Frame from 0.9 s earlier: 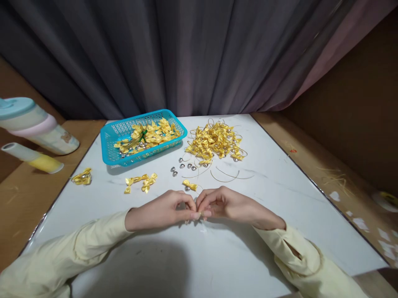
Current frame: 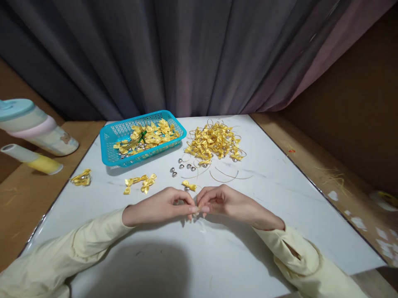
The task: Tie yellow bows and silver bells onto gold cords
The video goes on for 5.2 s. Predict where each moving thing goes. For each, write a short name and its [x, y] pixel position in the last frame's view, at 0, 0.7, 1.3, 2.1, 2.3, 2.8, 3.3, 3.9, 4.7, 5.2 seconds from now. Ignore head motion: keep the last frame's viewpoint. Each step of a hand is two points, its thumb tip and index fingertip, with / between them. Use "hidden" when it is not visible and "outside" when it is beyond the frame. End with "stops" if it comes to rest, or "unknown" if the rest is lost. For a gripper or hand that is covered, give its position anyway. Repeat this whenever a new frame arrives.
yellow bow with silver bell: [189, 186] [189, 186] [189, 186] [189, 186] [189, 186] [189, 186] [189, 186] [190, 187] [186, 179] [188, 176]
thin gold cord: [197, 212] [196, 208] [196, 208] [196, 210] [196, 210] [196, 205] [195, 202] [194, 197] [195, 180] [193, 181]
left hand: [200, 210]/[196, 218] [198, 206]/[193, 214] [197, 208]/[194, 215] [198, 209]/[193, 215] [197, 211]/[193, 218] [196, 204]/[194, 212] [194, 198]/[193, 210] [190, 183]/[185, 182] [188, 181]/[185, 180] [187, 177]/[187, 178]
right hand: [200, 210]/[200, 217] [198, 207]/[197, 214] [198, 207]/[199, 213] [199, 208]/[198, 215] [201, 211]/[198, 215] [199, 204]/[198, 210] [198, 200]/[197, 206] [201, 198]/[198, 202] [200, 182]/[202, 188] [196, 182]/[197, 186]

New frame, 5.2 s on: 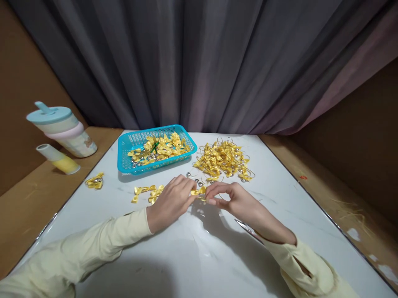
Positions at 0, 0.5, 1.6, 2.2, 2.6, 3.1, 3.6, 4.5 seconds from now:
yellow bow with silver bell: [198, 192] [199, 193] [204, 193] [203, 194] [203, 193] [203, 193] [204, 194] [202, 199]
left hand: [196, 193]/[196, 194] [200, 199]/[198, 186] [201, 192]/[201, 198] [203, 196]/[205, 200] [203, 194]/[204, 199] [204, 194]/[204, 199] [204, 195]/[204, 199] [199, 198]/[196, 205]
right hand: [206, 200]/[207, 205] [208, 198]/[207, 203] [207, 194]/[207, 200] [211, 194]/[209, 202] [214, 195]/[211, 202] [213, 194]/[211, 200] [214, 195]/[213, 202] [201, 196]/[200, 202]

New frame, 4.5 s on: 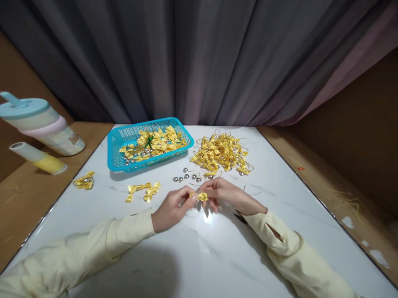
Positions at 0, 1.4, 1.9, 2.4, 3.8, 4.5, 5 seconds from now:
yellow bow with silver bell: [200, 197] [190, 179] [183, 167] [196, 184] stops
thin gold cord: [200, 201] [190, 191] [189, 188] [203, 199] stops
left hand: [197, 196]/[194, 203] [189, 179]/[187, 186] [180, 165]/[181, 172] [192, 182]/[192, 192] [194, 182]/[192, 196] stops
right hand: [199, 194]/[198, 199] [260, 208]/[239, 166] [204, 253]/[200, 264] [211, 204]/[209, 221] [210, 204]/[209, 221] [212, 202]/[210, 218] [211, 202]/[209, 218]

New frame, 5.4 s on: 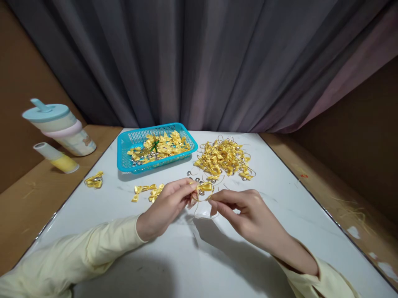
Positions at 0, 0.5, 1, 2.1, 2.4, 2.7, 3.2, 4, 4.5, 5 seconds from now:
yellow bow with silver bell: [201, 188] [203, 192] [208, 203] [206, 199] [206, 198] [205, 198] [205, 198] [208, 206] [208, 206] [206, 199]
thin gold cord: [205, 200] [208, 204] [208, 222] [202, 224] [201, 223] [201, 223] [200, 223] [204, 229] [202, 229] [198, 227]
left hand: [199, 183]/[195, 195] [201, 187]/[198, 200] [206, 199]/[200, 210] [203, 194]/[199, 208] [202, 192]/[200, 206] [202, 193]/[198, 207] [202, 193]/[199, 207] [205, 204]/[201, 213] [206, 203]/[201, 212] [202, 195]/[200, 207]
right hand: [214, 200]/[211, 216] [217, 205]/[214, 221] [221, 218]/[227, 238] [212, 216]/[219, 235] [212, 214]/[216, 230] [212, 213]/[215, 230] [212, 214]/[218, 233] [219, 222]/[223, 235] [218, 221]/[226, 236] [209, 214]/[215, 230]

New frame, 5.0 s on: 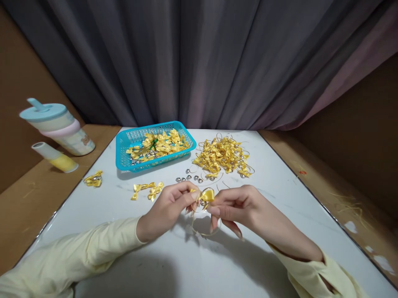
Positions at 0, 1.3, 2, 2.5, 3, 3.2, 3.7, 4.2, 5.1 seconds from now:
yellow bow with silver bell: [203, 195] [199, 185] [202, 187] [199, 184] [201, 189] [202, 192] [204, 194] [199, 201] [203, 199]
thin gold cord: [196, 223] [196, 207] [200, 202] [201, 192] [199, 201] [199, 202] [207, 206] [206, 212] [211, 207]
left hand: [200, 192]/[198, 204] [193, 190]/[196, 198] [199, 195]/[197, 202] [195, 181]/[193, 190] [196, 185]/[193, 195] [197, 189]/[195, 198] [199, 196]/[198, 203] [200, 202]/[201, 210] [199, 199]/[199, 206]
right hand: [207, 210]/[213, 226] [197, 203]/[197, 197] [204, 207]/[207, 221] [223, 187]/[219, 193] [207, 201]/[215, 220] [207, 206]/[216, 224] [217, 198]/[222, 207] [211, 201]/[214, 211] [324, 226]/[327, 258]

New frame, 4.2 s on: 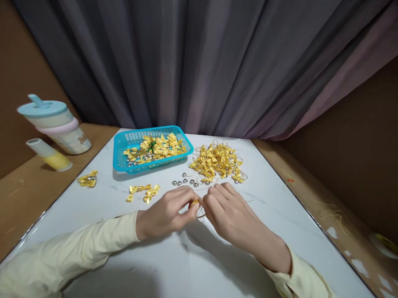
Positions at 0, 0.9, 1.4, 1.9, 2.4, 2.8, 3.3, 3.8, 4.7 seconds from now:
yellow bow with silver bell: [195, 203] [199, 201] [198, 199] [201, 201] [201, 213] [199, 211] [198, 209] [199, 207] [199, 212]
thin gold cord: [201, 214] [207, 208] [207, 205] [208, 209] [203, 224] [201, 221] [199, 218] [199, 220] [198, 225]
left hand: [196, 204]/[197, 212] [195, 202]/[195, 208] [194, 200]/[193, 206] [196, 202]/[195, 209] [198, 212]/[195, 218] [196, 210]/[195, 216] stops
right hand: [207, 203]/[209, 214] [301, 222]/[304, 250] unknown

